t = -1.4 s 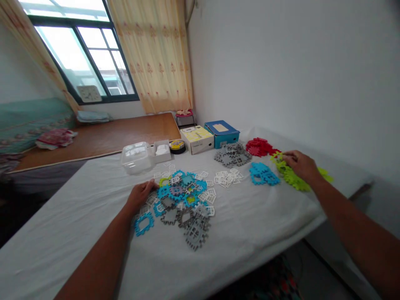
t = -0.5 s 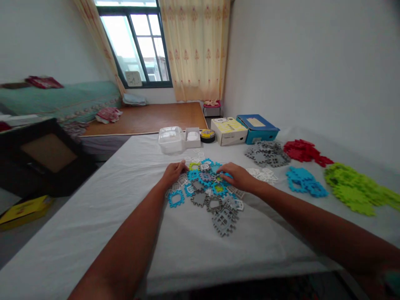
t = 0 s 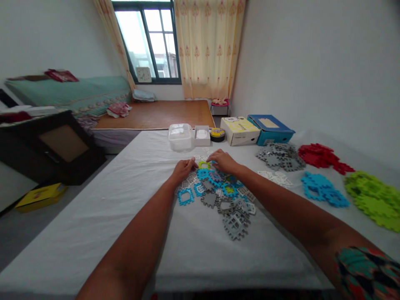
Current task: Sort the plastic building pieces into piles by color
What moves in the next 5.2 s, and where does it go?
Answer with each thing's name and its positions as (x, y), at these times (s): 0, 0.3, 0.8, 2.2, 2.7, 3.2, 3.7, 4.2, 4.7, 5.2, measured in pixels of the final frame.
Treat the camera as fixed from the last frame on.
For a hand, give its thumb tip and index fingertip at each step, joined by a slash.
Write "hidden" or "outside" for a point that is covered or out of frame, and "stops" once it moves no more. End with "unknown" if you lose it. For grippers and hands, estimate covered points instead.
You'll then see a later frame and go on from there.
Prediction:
lime green square frame piece: (204, 165) (204, 165) (229, 177) hidden hidden hidden hidden hidden hidden hidden
blue toothed frame piece: hidden hidden hidden hidden hidden hidden (241, 177) (236, 179) (290, 170) (308, 185)
right hand: (214, 165)/(207, 163) (211, 170)/(209, 170) (233, 168)/(229, 168) outside (366, 206)/(381, 189) unknown

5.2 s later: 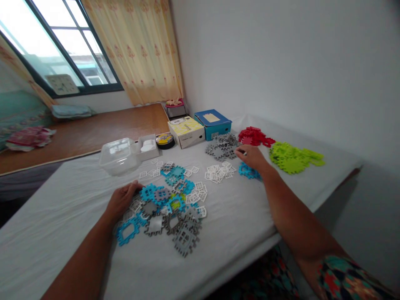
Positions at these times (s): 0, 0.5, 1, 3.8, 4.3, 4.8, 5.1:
left hand: (138, 184)/(143, 190) (138, 184)/(143, 192) (138, 185)/(144, 191) (136, 180)/(140, 187) (130, 182)/(140, 187) stops
right hand: (235, 153)/(234, 155) (208, 176)/(203, 175) (181, 197)/(165, 200) unknown

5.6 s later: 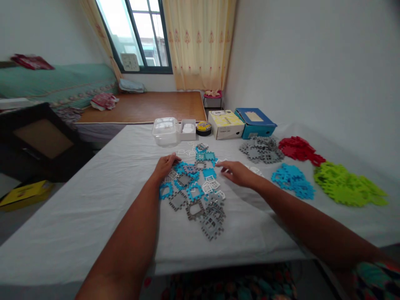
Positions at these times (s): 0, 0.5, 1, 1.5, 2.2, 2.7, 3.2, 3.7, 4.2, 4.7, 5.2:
gray toothed piece: (214, 203) (214, 203) (211, 198) (221, 183) (252, 149) hidden hidden hidden hidden hidden hidden
white lattice piece: hidden hidden hidden (216, 166) (216, 166) (216, 166) (216, 166) (216, 166) (217, 165) (237, 163) hidden
white window piece: hidden hidden hidden hidden (211, 173) (211, 173) (210, 172) (243, 167) hidden hidden hidden
right hand: (223, 175)/(215, 167) (216, 172)/(210, 169) (212, 210)/(202, 194) (212, 183)/(209, 182) (236, 155)/(235, 151) (230, 175)/(226, 173) (212, 176)/(210, 175) (245, 161)/(244, 163) (218, 173)/(213, 168) (236, 158)/(232, 158) (218, 171)/(211, 169)

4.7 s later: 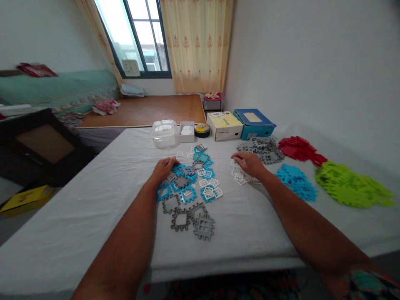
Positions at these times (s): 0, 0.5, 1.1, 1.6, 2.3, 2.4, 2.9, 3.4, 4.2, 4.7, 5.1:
solid blue square piece: (209, 173) (209, 173) (209, 173) (207, 177) (208, 174) (209, 170) (214, 164) stops
white window piece: hidden hidden hidden hidden hidden (201, 175) (201, 175) (208, 176) (240, 170) hidden hidden
white lattice insert: hidden hidden hidden hidden hidden (216, 183) (216, 183) (216, 183) (216, 183) (216, 183) (229, 169)
right hand: (234, 159)/(231, 159) (217, 173)/(209, 171) (213, 180)/(210, 177) (215, 180)/(209, 174) (214, 174)/(210, 171) (217, 169)/(213, 165) (222, 163)/(219, 157) (212, 177)/(211, 174) (246, 163)/(243, 165) (221, 190)/(214, 183) (227, 169)/(224, 169)

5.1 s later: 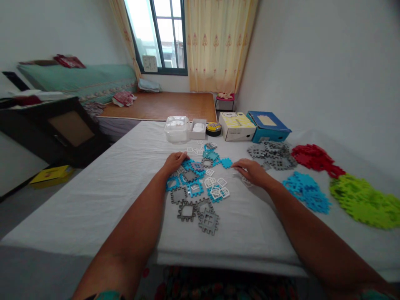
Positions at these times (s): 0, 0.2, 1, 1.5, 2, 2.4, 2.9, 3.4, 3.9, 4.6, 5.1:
white lattice insert: (238, 169) (248, 165) hidden hidden hidden hidden hidden hidden hidden hidden hidden
white square insert: (222, 182) (222, 182) (222, 182) (224, 178) (245, 174) hidden hidden hidden hidden hidden hidden
white square window piece: (224, 193) (224, 193) (224, 193) (224, 193) (224, 193) (223, 193) (234, 178) (240, 172) hidden hidden hidden
white pentagon lattice piece: (215, 192) (215, 192) (215, 192) (215, 192) (215, 192) (215, 192) (215, 192) (215, 192) (218, 188) (246, 170) hidden
right hand: (236, 169)/(232, 169) (248, 162)/(246, 162) (224, 187)/(218, 181) (224, 178)/(222, 180) (246, 169)/(243, 169) (225, 203)/(219, 194) (230, 181)/(229, 180) (236, 174)/(234, 171) (219, 193)/(214, 188) (251, 169)/(245, 168) (220, 199)/(213, 190)

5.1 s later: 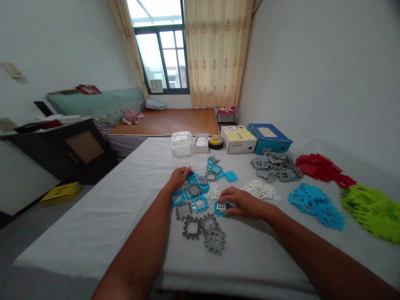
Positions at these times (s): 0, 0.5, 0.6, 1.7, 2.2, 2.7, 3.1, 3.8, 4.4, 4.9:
blue square frame piece: (221, 208) (221, 208) (221, 208) (222, 204) (222, 200) (221, 201) (221, 205) (223, 208) stops
white grid insert: (221, 207) (229, 189) (234, 185) hidden hidden hidden hidden hidden hidden hidden
small white frame piece: hidden (221, 194) (221, 194) (221, 194) (221, 194) (221, 194) (221, 194) (224, 191) (252, 183) hidden
right hand: (226, 214)/(218, 204) (233, 191)/(226, 187) (238, 187)/(231, 182) (227, 214)/(220, 205) (226, 206)/(223, 206) (226, 211)/(223, 206) (225, 211)/(224, 209) (225, 193)/(222, 193) (253, 180)/(254, 182) (221, 199)/(216, 197)

